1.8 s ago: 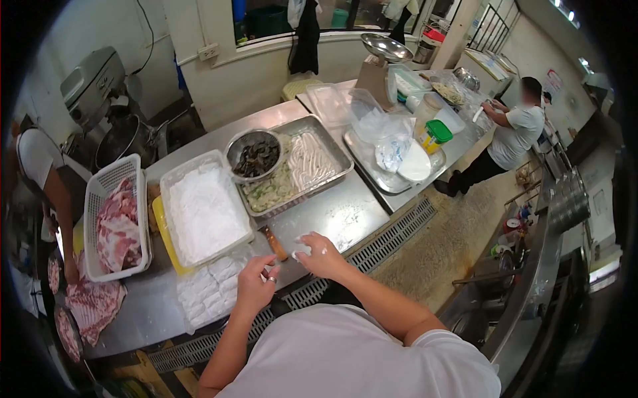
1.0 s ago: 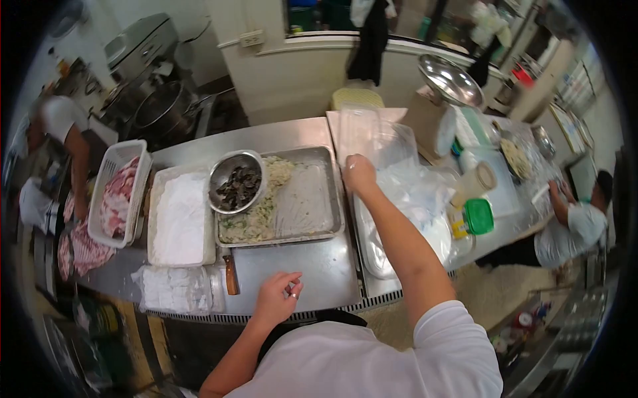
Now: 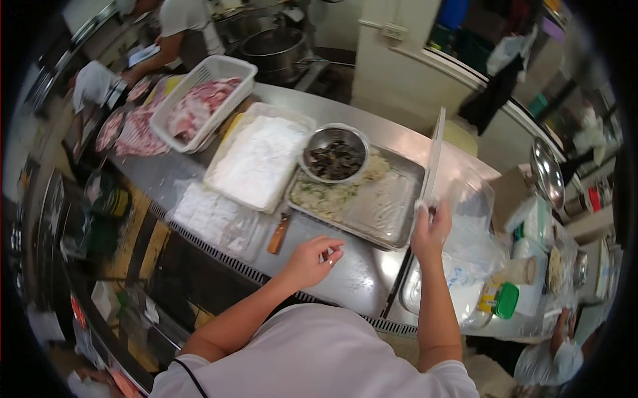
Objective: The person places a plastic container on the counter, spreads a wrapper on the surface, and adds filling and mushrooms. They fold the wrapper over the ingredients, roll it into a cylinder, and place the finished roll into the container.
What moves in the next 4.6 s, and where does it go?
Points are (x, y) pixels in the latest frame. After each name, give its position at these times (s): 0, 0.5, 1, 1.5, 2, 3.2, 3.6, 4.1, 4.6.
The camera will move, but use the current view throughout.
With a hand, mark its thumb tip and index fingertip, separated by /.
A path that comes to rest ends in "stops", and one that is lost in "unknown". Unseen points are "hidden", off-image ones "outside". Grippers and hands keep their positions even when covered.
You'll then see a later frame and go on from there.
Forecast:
clear plastic lid: (434, 164) (219, 191) (203, 186) (204, 171) (199, 211) (212, 216) (204, 217) (212, 217) (207, 216)
left hand: (338, 255)/(341, 243) (209, 218)/(216, 215) (204, 211)/(206, 207) (190, 196)/(180, 177) (172, 219)/(169, 216) (175, 201)/(177, 195) (170, 205)/(171, 196) (178, 204)/(176, 188) (203, 200)/(199, 181)
right hand: (420, 206)/(424, 208) (243, 256)/(237, 248) (217, 242)/(215, 229) (230, 203)/(229, 200) (228, 227)/(228, 224) (241, 238)/(245, 242) (233, 241)/(241, 242) (243, 237)/(249, 239) (228, 243)/(239, 223)

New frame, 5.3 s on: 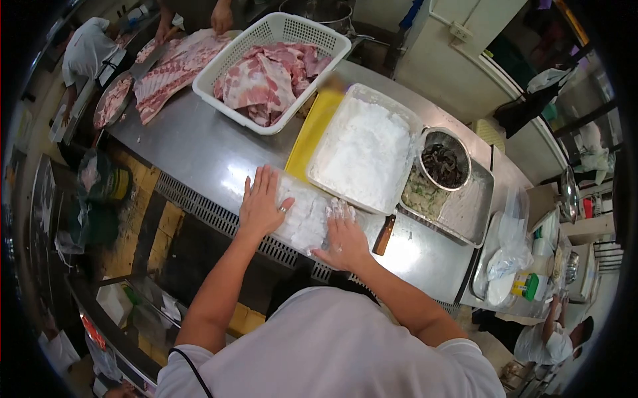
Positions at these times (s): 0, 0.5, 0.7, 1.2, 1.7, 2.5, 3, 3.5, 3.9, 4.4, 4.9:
plastic bag with blue print: (507, 261) (507, 261) (507, 261) (507, 261) (507, 261) (507, 261) (507, 261) (505, 264) (526, 253) (521, 246) (554, 262)
left hand: (290, 200)/(274, 170) (284, 200)/(268, 171) (281, 199)/(266, 173) (243, 202)/(246, 196) (274, 219)/(270, 205) (435, 284)/(439, 278) (463, 291)/(466, 287) (449, 281)/(452, 274) (441, 278)/(443, 272) stops
right hand: (313, 250)/(332, 210) (314, 249)/(332, 213) (326, 248)/(333, 221) (350, 244)/(353, 242) (350, 244)/(352, 241) (482, 297)/(484, 294) (489, 293)/(494, 289) (507, 269)/(504, 271) (526, 263)/(522, 261) (513, 253)/(509, 255) (543, 271)/(543, 273)

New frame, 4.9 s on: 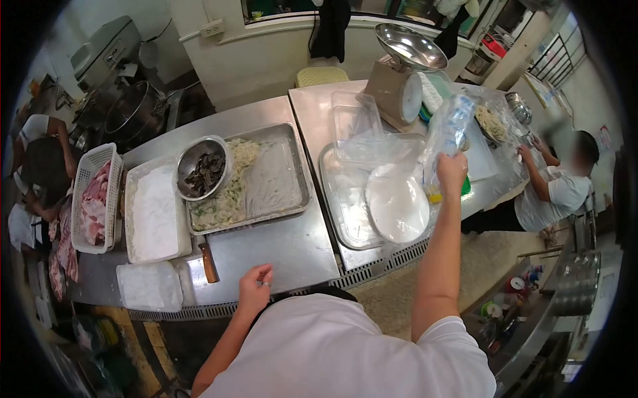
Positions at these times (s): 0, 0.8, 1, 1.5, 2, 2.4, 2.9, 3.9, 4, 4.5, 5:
plastic bag with blue print: (449, 131) (403, 152) stops
round white wrapper: (398, 203) (398, 203) (400, 206) (398, 204) (347, 227) (272, 251) (259, 252) stops
portion of pale filling: hidden hidden hidden hidden hidden hidden hidden hidden hidden (254, 157) (248, 176)
left hand: (270, 273)/(270, 266) (275, 268)/(275, 261) (277, 267)/(277, 259) (272, 273)/(274, 267) (264, 277)/(261, 259) (257, 282)/(262, 267) (250, 281)/(246, 277) (263, 284)/(259, 268) stops
right hand: (440, 155)/(446, 156) (386, 233)/(389, 230) (394, 228)/(392, 224) (381, 230)/(384, 225) (333, 254)/(332, 248) (273, 281)/(269, 277) (285, 270)/(285, 267) (268, 192)/(265, 182) (254, 171)/(252, 164) (257, 166)/(256, 162) (250, 182)/(251, 180)

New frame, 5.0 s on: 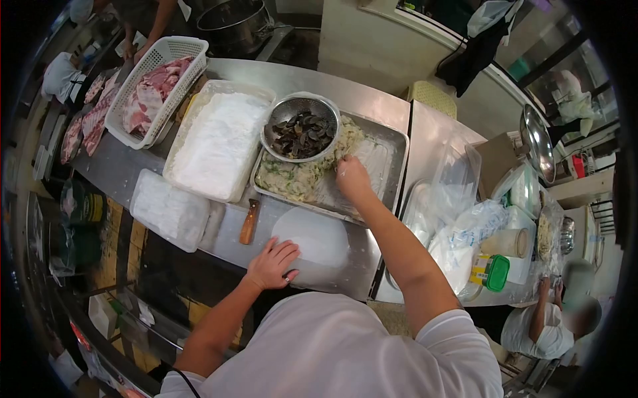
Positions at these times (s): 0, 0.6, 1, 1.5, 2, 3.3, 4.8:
portion of pale filling: (341, 162) (335, 202) (302, 244) (307, 244) (304, 248) (310, 246) (310, 246)
left hand: (295, 272)/(299, 254) (289, 272)/(291, 254) (282, 272)/(284, 255) (282, 272)/(285, 255) (281, 271)/(285, 255) (279, 252)/(283, 244) (279, 253)/(282, 246)
right hand: (340, 169)/(340, 167) (337, 199)/(329, 198) (300, 254)/(301, 250) (316, 259)/(317, 244) (315, 257)/(310, 243) (345, 157)/(348, 154) (317, 224)/(310, 221)

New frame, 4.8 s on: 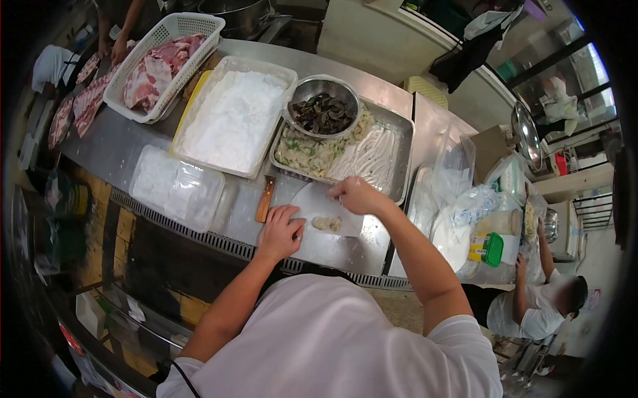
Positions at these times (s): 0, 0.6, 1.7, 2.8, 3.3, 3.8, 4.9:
left hand: (299, 230)/(303, 222) (300, 229)/(301, 222) (298, 228)/(300, 214) (300, 228)/(302, 216) (300, 228)/(302, 217) (300, 214)/(296, 201) (328, 241)/(331, 235)
right hand: (339, 198)/(331, 197) (332, 225)/(336, 224) (324, 119)/(324, 119) (334, 224)/(335, 221) (334, 225)/(334, 224) (358, 222)/(363, 221) (339, 243)/(342, 239)

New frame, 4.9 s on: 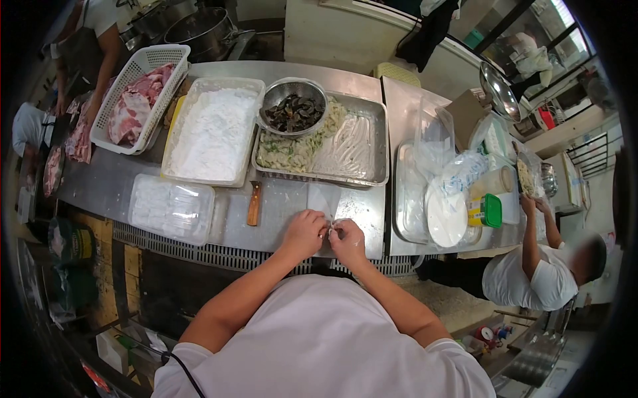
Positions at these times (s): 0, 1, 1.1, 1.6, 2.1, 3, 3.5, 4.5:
round white wrapper: (323, 211) (320, 218) (320, 221) (322, 231) (324, 230) stops
left hand: (321, 232)/(323, 225) (308, 254)/(315, 222) (307, 259)/(317, 230) (316, 251)/(320, 242) (317, 231)/(317, 228) (318, 234)/(324, 220) stops
right hand: (333, 231)/(334, 227) (327, 246)/(326, 226) (330, 255)/(327, 230) (329, 253)/(328, 243) (326, 247)/(328, 238) (330, 234)/(331, 225) (333, 193)/(343, 192) (344, 220)/(325, 202)

